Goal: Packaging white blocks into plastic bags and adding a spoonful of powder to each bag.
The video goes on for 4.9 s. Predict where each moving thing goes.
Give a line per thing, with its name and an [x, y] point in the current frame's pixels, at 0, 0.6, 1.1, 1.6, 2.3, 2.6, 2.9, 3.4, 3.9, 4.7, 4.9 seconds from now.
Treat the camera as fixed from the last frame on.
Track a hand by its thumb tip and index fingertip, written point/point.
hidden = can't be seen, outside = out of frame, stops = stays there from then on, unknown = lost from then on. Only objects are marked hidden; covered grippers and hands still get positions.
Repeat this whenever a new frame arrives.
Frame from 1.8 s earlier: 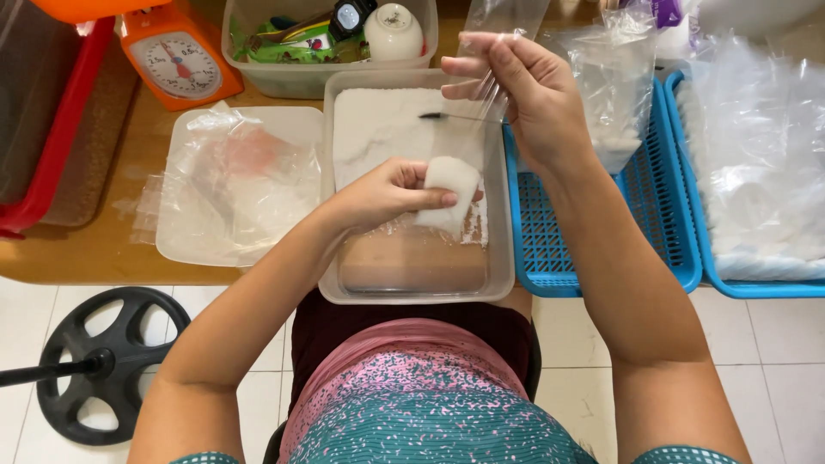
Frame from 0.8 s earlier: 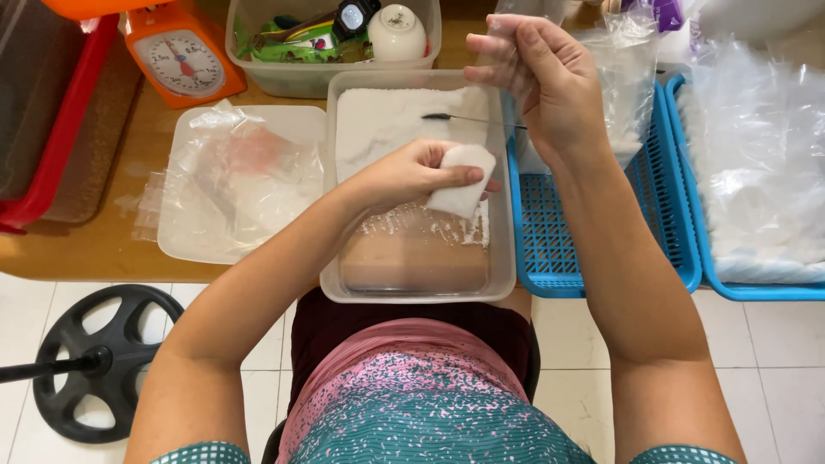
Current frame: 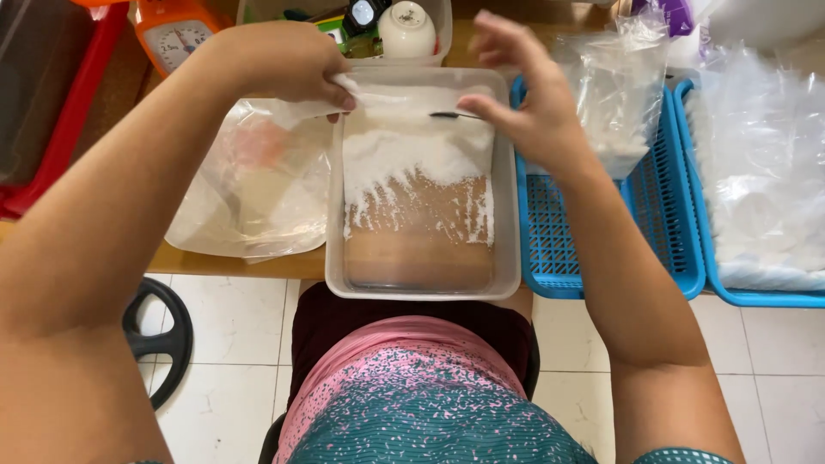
clear plastic bag filled with white powder: [380, 94] [386, 100] [389, 99] [396, 95] [399, 93] [396, 94] [357, 78] [377, 79] [454, 110] [436, 114] [432, 118]
left hand: [350, 107]/[324, 121] [338, 101]/[308, 103] [337, 96]/[322, 67] [346, 98]/[327, 72] [356, 97]/[331, 75] [349, 100]/[322, 81] [321, 91]/[292, 75] [390, 67]/[404, 79] [463, 101]/[488, 96] [430, 64]/[467, 53] [424, 74]/[464, 90]
right hand: [457, 100]/[479, 19] [456, 114]/[466, 115] [449, 126]/[463, 123] [450, 123]/[461, 122] [444, 126]/[458, 126] [444, 126]/[459, 124] [444, 116]/[460, 95] [438, 113]/[455, 64] [427, 148]/[421, 175] stops

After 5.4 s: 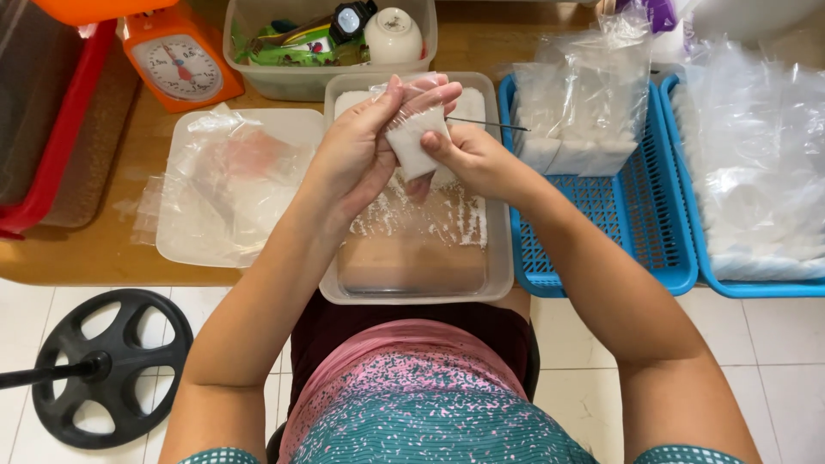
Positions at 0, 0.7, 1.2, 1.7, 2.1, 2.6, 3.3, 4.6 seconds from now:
left hand: [401, 79]/[442, 85] [400, 79]/[441, 81] [392, 75]/[439, 83] [389, 80]/[431, 76] [385, 88]/[432, 105] [384, 87]/[434, 107] [388, 83]/[436, 94] [386, 97]/[432, 105]
right hand: [424, 137]/[412, 189] [415, 177]/[412, 200] [417, 173]/[406, 175] [417, 150]/[413, 169] [413, 156]/[409, 174] [414, 146]/[416, 171] [419, 140]/[409, 154] [414, 149]/[406, 159]

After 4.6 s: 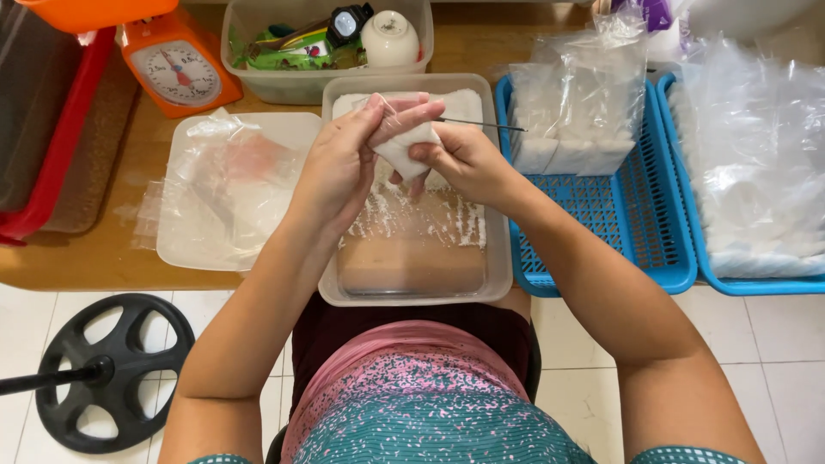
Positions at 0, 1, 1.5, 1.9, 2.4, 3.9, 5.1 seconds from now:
clear plastic bag filled with white powder: [407, 143] [409, 141] [409, 141] [417, 137] [412, 138] [614, 144] [555, 141]
left hand: [382, 99]/[428, 106] [389, 89]/[428, 92] [383, 88]/[427, 95] [401, 111]/[429, 75] [382, 100]/[419, 77] [435, 134]/[445, 91] [403, 119]/[411, 89]
right hand: [411, 151]/[403, 161] [405, 162]/[396, 171] [411, 148]/[413, 169] [417, 135]/[418, 172] [414, 143]/[413, 165] [686, 42]/[663, 36] [602, 58]/[588, 59]

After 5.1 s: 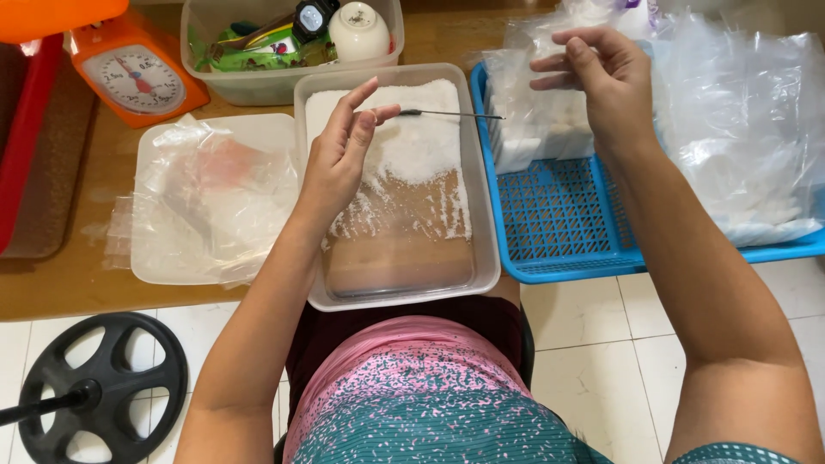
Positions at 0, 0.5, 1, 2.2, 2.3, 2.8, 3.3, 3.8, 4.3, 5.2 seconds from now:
clear empty plastic bag: hidden hidden hidden [228, 192] [227, 190] outside [118, 103] [242, 123] [308, 129] [313, 135]
left hand: [371, 115]/[378, 83] [364, 115]/[372, 81] [208, 98]/[201, 54] [212, 191]/[210, 195] [209, 190]/[210, 197] outside [108, 120]/[127, 115] [133, 118]/[204, 92] [189, 109]/[193, 98] [339, 144]/[313, 127]
right hand: [569, 39]/[555, 41] outside [519, 173]/[511, 171] [270, 216]/[283, 198] [247, 208]/[255, 173] [286, 179]/[256, 171] [260, 199]/[218, 126] [385, 144]/[389, 151] [397, 129]/[390, 119] [317, 124]/[328, 99]

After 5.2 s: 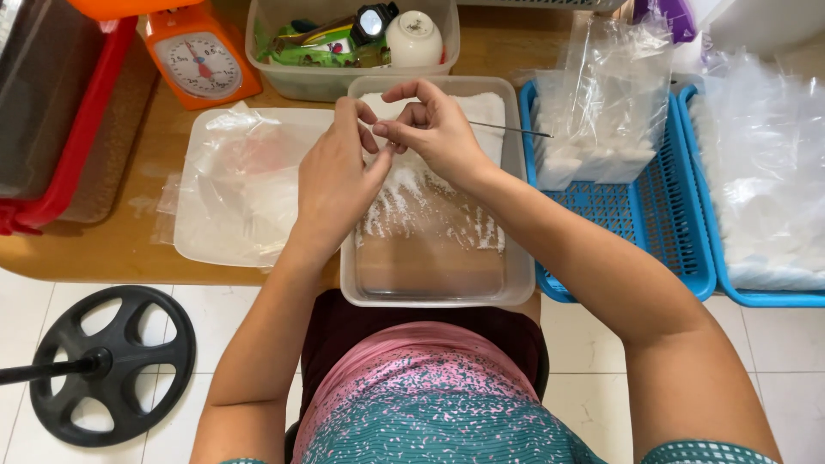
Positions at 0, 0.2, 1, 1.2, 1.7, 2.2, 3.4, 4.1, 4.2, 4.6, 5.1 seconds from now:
clear empty plastic bag: [367, 135] [370, 140] [380, 139] [382, 137] [387, 142] [388, 144] [388, 146] [303, 197] [300, 197] [300, 200] [271, 194]
metal spoon: [500, 128] [500, 128] [500, 128] [500, 128] [481, 118] [516, 140] [510, 182] [478, 175] [473, 176] [453, 180] [389, 150]
left hand: [391, 146]/[370, 128] [378, 144]/[361, 124] [376, 134]/[375, 131] [380, 136]/[383, 129] [391, 135]/[391, 133] [394, 137]/[393, 134] [394, 138]/[394, 136] [395, 140]/[397, 136] [396, 144]/[400, 139] [398, 150]/[400, 144] [350, 127]/[353, 122]
right hand: [374, 125]/[386, 103] [380, 126]/[387, 105] [395, 130]/[396, 105] [456, 125]/[483, 88] [481, 124]/[474, 105] [527, 150]/[522, 144] [528, 200]/[518, 191] [529, 196]/[511, 182] [521, 197]/[502, 185] [485, 200]/[471, 187] [410, 172]/[396, 156]

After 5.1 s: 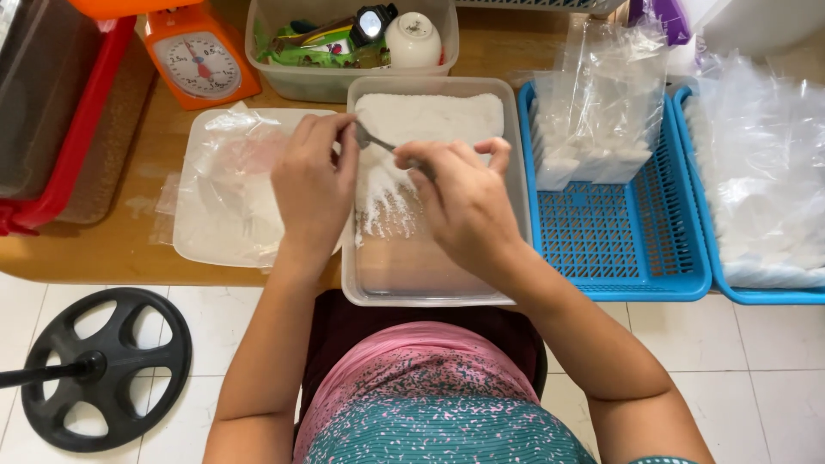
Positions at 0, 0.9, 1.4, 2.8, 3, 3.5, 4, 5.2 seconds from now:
clear empty plastic bag: [273, 193] [303, 200] [305, 200] [303, 200] [299, 201] [285, 198] [304, 201] [302, 203]
metal spoon: [393, 150] [495, 222] [488, 191] [458, 173] [440, 166] [426, 151] [502, 223] [493, 195]
left hand: [353, 127]/[355, 122] [394, 146]/[396, 142] [392, 146]/[394, 140] [391, 148]/[394, 142] [387, 146]/[390, 140] [369, 134]/[374, 127] [392, 146]/[395, 141] [389, 146]/[394, 141]
right hand: [412, 172]/[399, 156] [509, 241]/[500, 228] [494, 206]/[490, 192] [498, 194]/[484, 178] [469, 186]/[457, 170] [446, 169]/[437, 152] [516, 243]/[509, 228] [513, 219]/[503, 202]

